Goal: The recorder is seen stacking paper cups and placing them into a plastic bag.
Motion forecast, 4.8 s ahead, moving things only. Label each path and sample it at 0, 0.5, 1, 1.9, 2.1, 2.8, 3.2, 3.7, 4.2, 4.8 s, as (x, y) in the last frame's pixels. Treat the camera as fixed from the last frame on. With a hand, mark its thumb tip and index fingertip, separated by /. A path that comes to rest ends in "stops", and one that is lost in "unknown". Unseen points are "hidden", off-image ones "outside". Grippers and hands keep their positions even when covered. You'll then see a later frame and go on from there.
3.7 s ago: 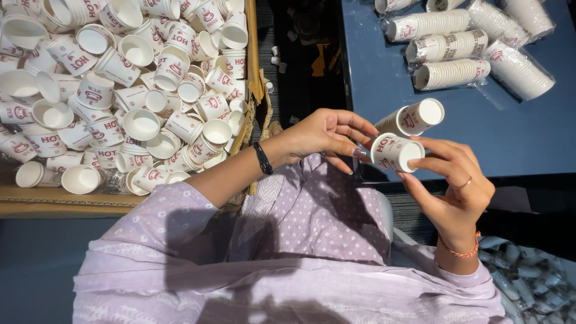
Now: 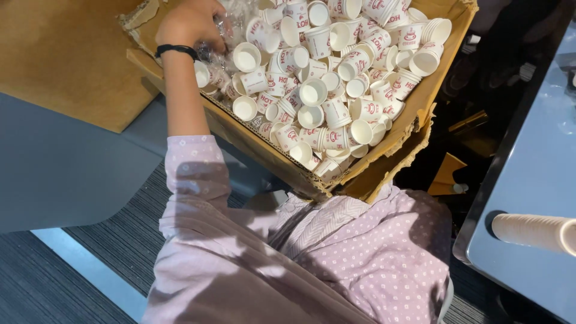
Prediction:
tall stack of paper cups: (535, 231) (535, 231) (535, 231) (535, 231) (535, 231) (535, 231) (535, 231) (535, 231) (535, 231) outside
clear plastic sleeve bag: (230, 27) (341, 63) outside outside outside outside outside outside outside outside

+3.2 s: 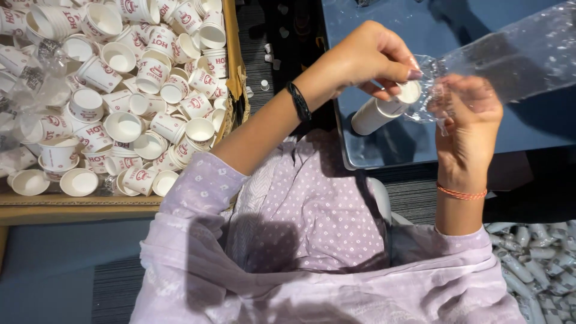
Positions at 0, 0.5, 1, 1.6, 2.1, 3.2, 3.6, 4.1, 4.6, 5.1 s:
tall stack of paper cups: (383, 109) (383, 109) (383, 109) (393, 103) (392, 108) (400, 80) (370, 104) (374, 94) (358, 94) (380, 88)
clear plastic sleeve bag: (504, 61) (482, 82) (427, 100) (461, 88) (427, 85) (404, 71) (373, 96) (372, 91) (357, 87) (383, 83)
left hand: (415, 75)/(415, 72) (385, 80)/(386, 76) (370, 91)/(372, 91) (389, 123)/(404, 69) (374, 133)/(384, 95) (382, 128)/(384, 71) (358, 117)/(369, 86) (381, 132)/(388, 91) (375, 120)/(382, 101) (375, 127)/(393, 112)
right hand: (448, 87)/(461, 84) (429, 94)/(434, 84) (408, 100)/(414, 90) (406, 113)/(425, 86) (380, 133)/(389, 107) (385, 122)/(407, 91) (372, 128)/(379, 97) (399, 116)/(401, 107) (377, 120)/(382, 110) (397, 117)/(399, 93)

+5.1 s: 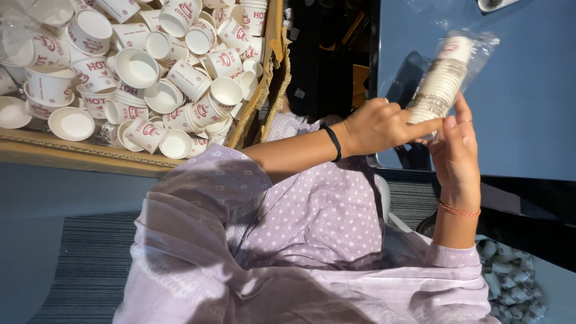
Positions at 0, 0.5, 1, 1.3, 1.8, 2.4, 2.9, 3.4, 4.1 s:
tall stack of paper cups: (439, 86) (461, 84) (461, 7) outside stops
clear plastic sleeve bag: (445, 81) (466, 78) outside outside stops
left hand: (415, 125)/(442, 114) (411, 105)/(451, 85) (346, 106)/(368, 67) (345, 106)/(346, 91) outside outside outside outside (376, 93)/(385, 95)
right hand: (451, 120)/(451, 95) (418, 116)/(463, 92) (405, 53)/(436, 31) (395, 64)/(461, 20) (374, 114)/(391, 87) (376, 115)/(393, 88) (379, 116)/(396, 89) (381, 118)/(397, 92) (415, 117)/(446, 101)

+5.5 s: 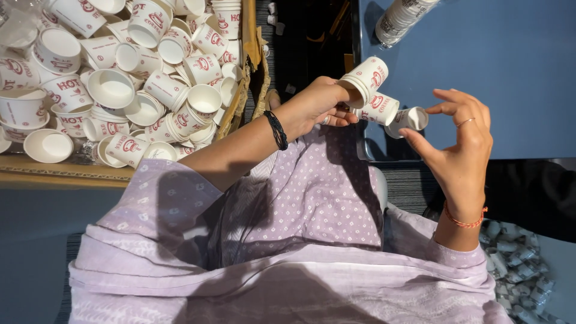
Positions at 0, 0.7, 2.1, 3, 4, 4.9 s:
few nested paper cups: (364, 81) (364, 84) (386, 120) (389, 126) (390, 116) (380, 140)
left hand: (355, 96)/(359, 99) (355, 96)/(361, 97) (376, 122)/(386, 117) (371, 115)/(379, 110) (370, 105)/(377, 102) (374, 131)/(382, 124)
right hand: (400, 130)/(427, 110) (423, 123)/(435, 104) (411, 134)/(430, 111) (397, 143)/(419, 117) (407, 139)/(432, 113) (372, 157)/(389, 126)

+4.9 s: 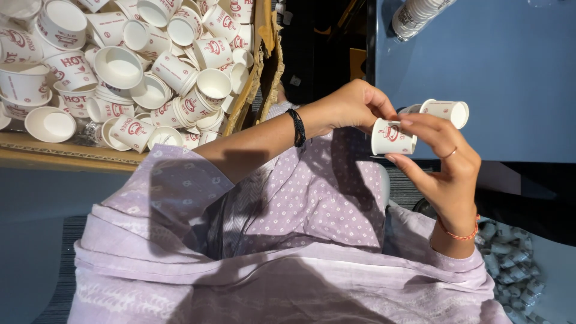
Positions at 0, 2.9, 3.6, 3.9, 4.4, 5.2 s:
few nested paper cups: (393, 138) (421, 124) stops
white printed paper cup: hidden outside (440, 148) (489, 128) (466, 122) (440, 118)
white printed paper cup: hidden hidden (405, 111) (386, 121) (392, 135) (404, 144)
white printed paper cup: hidden hidden (381, 147) (362, 153) (362, 160) (365, 164)
white printed paper cup: hidden hidden (351, 146) (339, 146) (340, 151) (339, 154)
left hand: (387, 128)/(396, 121) outside (415, 142)/(417, 123) (394, 146)/(383, 132) (388, 161)/(377, 141) (392, 173)/(395, 152)
right hand: (388, 155)/(409, 123) (450, 134)/(469, 118) (425, 163)/(469, 143) (470, 133)/(510, 121) (454, 129)/(478, 123) (429, 161)/(449, 145)

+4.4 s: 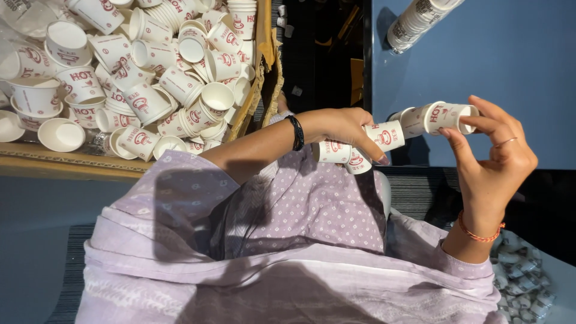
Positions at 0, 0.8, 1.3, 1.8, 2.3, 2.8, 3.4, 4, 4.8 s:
white printed paper cup: (450, 119) (424, 116) hidden hidden hidden hidden hidden hidden hidden
white printed paper cup: (384, 136) (395, 144) (429, 129) (445, 115) (427, 115) hidden hidden hidden hidden
white printed paper cup: (358, 161) (360, 165) (364, 159) (361, 152) (372, 144) (456, 118) (430, 115) hidden hidden
white printed paper cup: (334, 151) (333, 154) (335, 152) (332, 150) (340, 149) (343, 138) (346, 156) (461, 111) (442, 102)
left hand: (379, 159)/(370, 142) (382, 170)/(386, 151) (385, 161)/(391, 150) (386, 142)/(369, 150) (390, 109)/(386, 145) (382, 93)/(366, 137) (372, 116)/(368, 137) (387, 137)/(377, 155) (391, 120)/(381, 136)
right hand: (439, 126)/(461, 120) (416, 157)/(433, 140) (438, 149)/(452, 145) (454, 130)/(463, 127) (369, 169)/(382, 144) (445, 130)/(461, 128) (348, 169)/(349, 152) (444, 122)/(477, 109) (430, 127)/(469, 92)

